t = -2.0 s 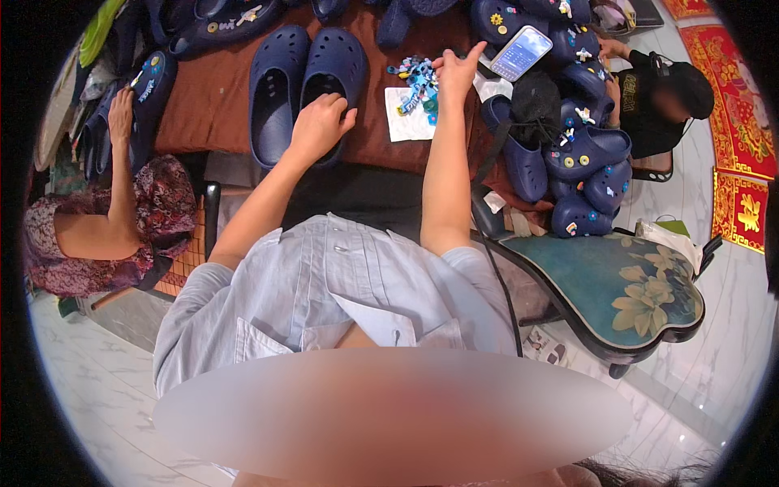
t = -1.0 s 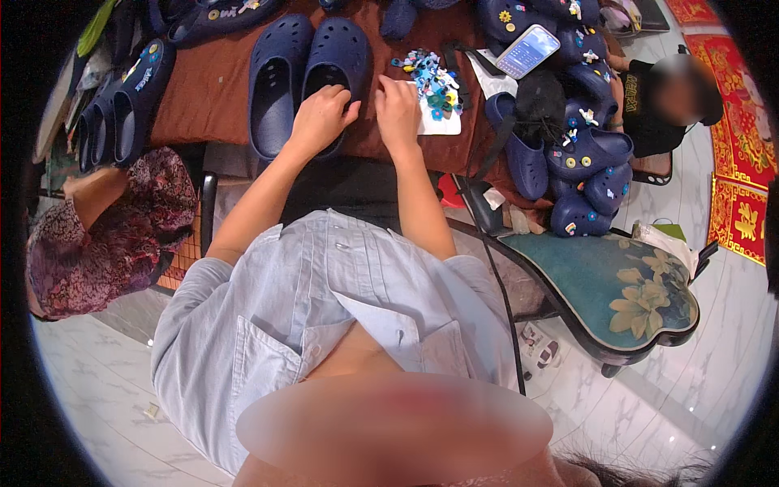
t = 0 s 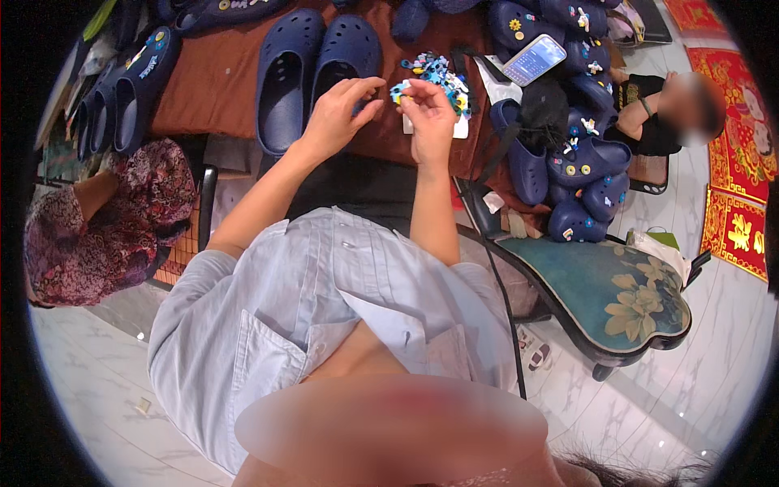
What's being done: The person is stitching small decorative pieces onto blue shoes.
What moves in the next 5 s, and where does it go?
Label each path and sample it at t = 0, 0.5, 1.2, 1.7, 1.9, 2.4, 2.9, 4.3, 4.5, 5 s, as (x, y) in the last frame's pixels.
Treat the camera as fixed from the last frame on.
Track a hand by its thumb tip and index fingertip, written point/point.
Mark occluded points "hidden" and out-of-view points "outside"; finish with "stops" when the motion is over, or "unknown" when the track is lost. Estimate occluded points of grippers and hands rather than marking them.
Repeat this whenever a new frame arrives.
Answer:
round yellow and black charm: (398, 97) (373, 90) (409, 80) (408, 71) (406, 69) (398, 67) hidden (430, 108) stops
left hand: (377, 102)/(379, 88) (370, 98)/(369, 88) (406, 82)/(401, 78) (403, 77)/(398, 75) (401, 76)/(396, 73) (396, 72)/(393, 74) (439, 102)/(443, 96) (407, 77)/(405, 69) (405, 80)/(405, 71) (405, 94)/(407, 85)
right hand: (405, 100)/(413, 84) (381, 94)/(381, 87) (412, 91)/(418, 82) (406, 88)/(412, 83) (409, 92)/(414, 88) (408, 99)/(412, 97) (464, 103)/(470, 103) (524, 68)/(544, 52) (524, 69)/(548, 56) (521, 68)/(535, 51)

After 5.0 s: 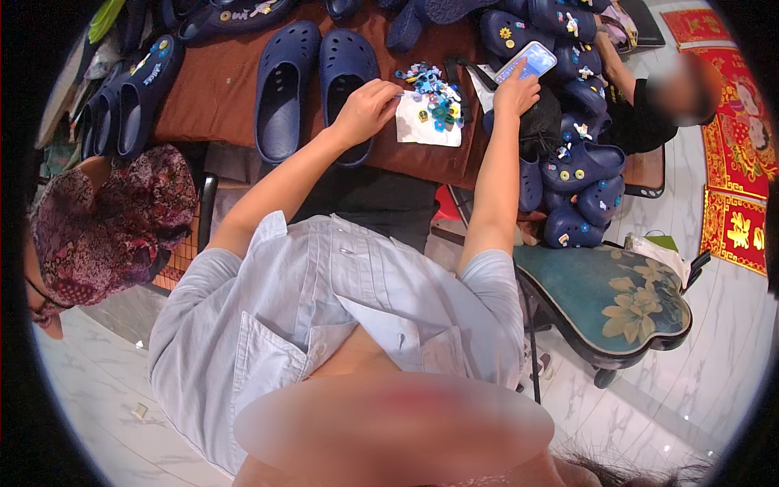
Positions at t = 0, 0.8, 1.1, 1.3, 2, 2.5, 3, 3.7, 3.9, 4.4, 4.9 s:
navy blue clog (right foot): (347, 79) (347, 79) (347, 79) (347, 79) (347, 79) (347, 79) (339, 102) (339, 86) (336, 89) (335, 85) (332, 80)
blue and white lettering charm: (403, 93) (403, 92) (403, 92) (402, 92) (356, 69) (372, 66) (367, 77) (400, 51) (397, 43) (369, 37) (356, 36)
right hand: (514, 75)/(527, 58) (503, 79)/(524, 62) (470, 76)/(503, 68) (462, 74)/(492, 65) (370, 72)/(373, 66) (378, 76)/(382, 73) (372, 87)/(376, 84) (402, 59)/(406, 57) (399, 50)/(402, 48) (374, 42)/(376, 40) (363, 40)/(368, 40)

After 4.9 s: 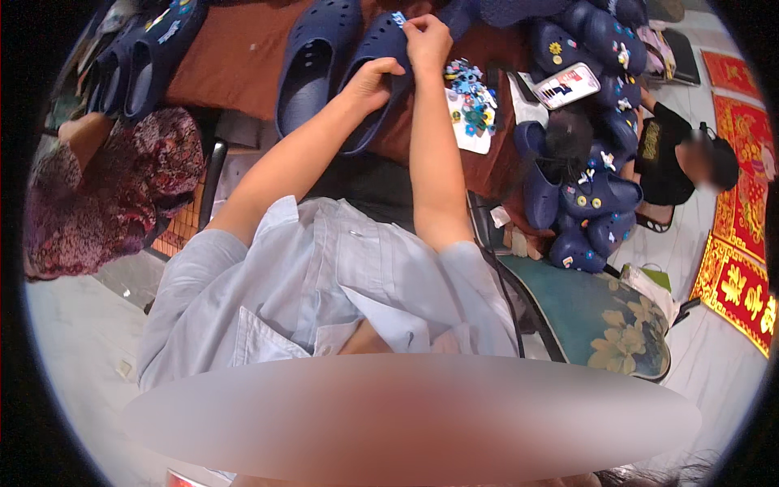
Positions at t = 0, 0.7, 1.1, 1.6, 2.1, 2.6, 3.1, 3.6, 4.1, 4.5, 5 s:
small pink charm: hidden hidden hidden hidden hidden hidden hidden hidden hidden (452, 68) (418, 64)
right hand: (406, 25)/(411, 25) (406, 30)/(406, 27) (405, 26)/(405, 18) (405, 20)/(412, 19) (405, 34)/(408, 27) (408, 44)/(410, 26) (408, 45)/(410, 23) (469, 104)/(469, 98) (480, 106)/(479, 100) (454, 77)/(459, 68) (422, 73)/(425, 64)

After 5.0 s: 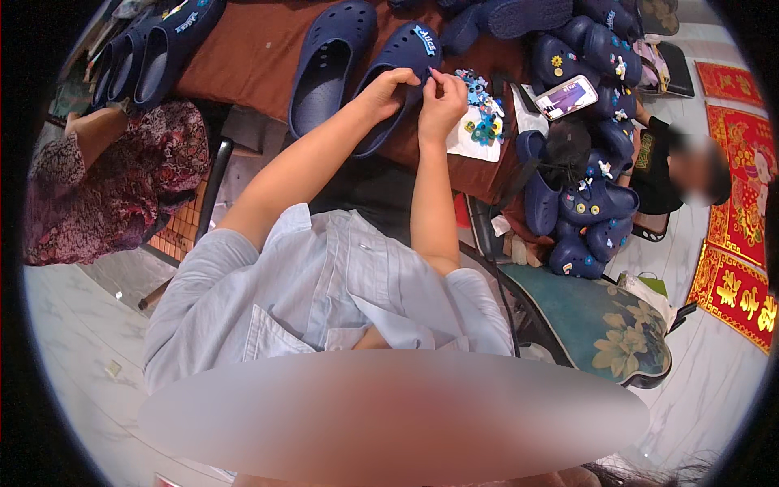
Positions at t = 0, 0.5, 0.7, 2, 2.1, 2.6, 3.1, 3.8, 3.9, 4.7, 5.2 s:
round yellow and black charm: hidden hidden hidden hidden hidden (398, 94) (331, 51) (333, 3) (341, 2) (349, 7) (352, 8)
left hand: (412, 80)/(413, 79) (416, 74)/(418, 76) (416, 74)/(416, 79) (405, 101)/(405, 77) (395, 105)/(402, 81) (393, 103)/(396, 89) (332, 56)/(333, 46) (332, 9)/(330, 3) (337, 7)/outside (333, 11)/(347, 7) (331, 14)/(351, 10)
right hand: (432, 81)/(435, 72) (427, 89)/(424, 69) (427, 91)/(423, 70) (468, 123)/(471, 116) (481, 118)/(489, 110) (401, 99)/(405, 93) (341, 87)/(342, 74) (330, 99)/(333, 85) stops

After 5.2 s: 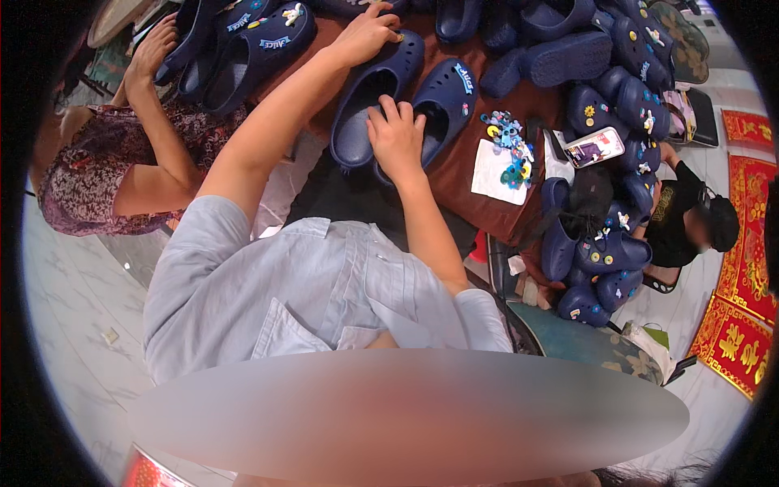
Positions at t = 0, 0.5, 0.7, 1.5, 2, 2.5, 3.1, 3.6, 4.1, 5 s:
small green charm: hidden hidden hidden (509, 178) (505, 175) (456, 161) (355, 75) (370, 50) stops
left hand: (380, 39)/(399, 37) (377, 37)/(399, 36) (373, 41)/(398, 36) (438, 167)/(455, 167) (410, 183)/(429, 179) (432, 171)/(449, 157) (346, 79)/(348, 75) (367, 51)/(362, 46) (356, 63)/(365, 53) (358, 69)/(373, 54)
right hand: (370, 125)/(374, 113) (369, 125)/(374, 115) (368, 124)/(373, 114) (495, 191)/(505, 184) (499, 178)/(511, 174) (458, 168)/(465, 162) (386, 123)/(391, 107) (381, 124)/(383, 112) stops

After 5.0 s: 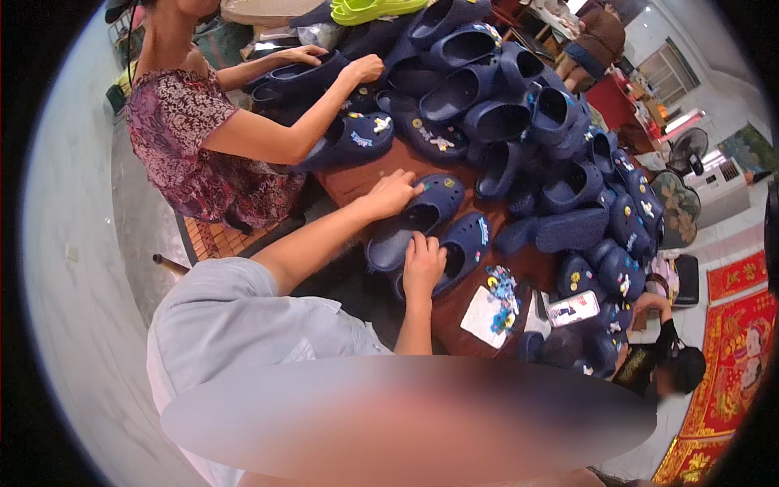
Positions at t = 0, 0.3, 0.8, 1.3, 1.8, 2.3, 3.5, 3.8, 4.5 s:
left hand: (409, 194)/(424, 187) (407, 194)/(423, 186) (431, 428)/(472, 450) (416, 436)/(456, 441) (445, 340)/(462, 330) (411, 284)/(420, 279) (442, 229)/(447, 219) (442, 228)/(446, 223) (439, 230)/(442, 227)
right hand: (413, 243)/(417, 235) (409, 252)/(417, 238) (410, 271)/(417, 259) (412, 263)/(418, 252) (435, 296)/(443, 289) (487, 299)/(496, 296) (456, 196)/(459, 196) (451, 197)/(457, 199) (453, 201)/(454, 201)

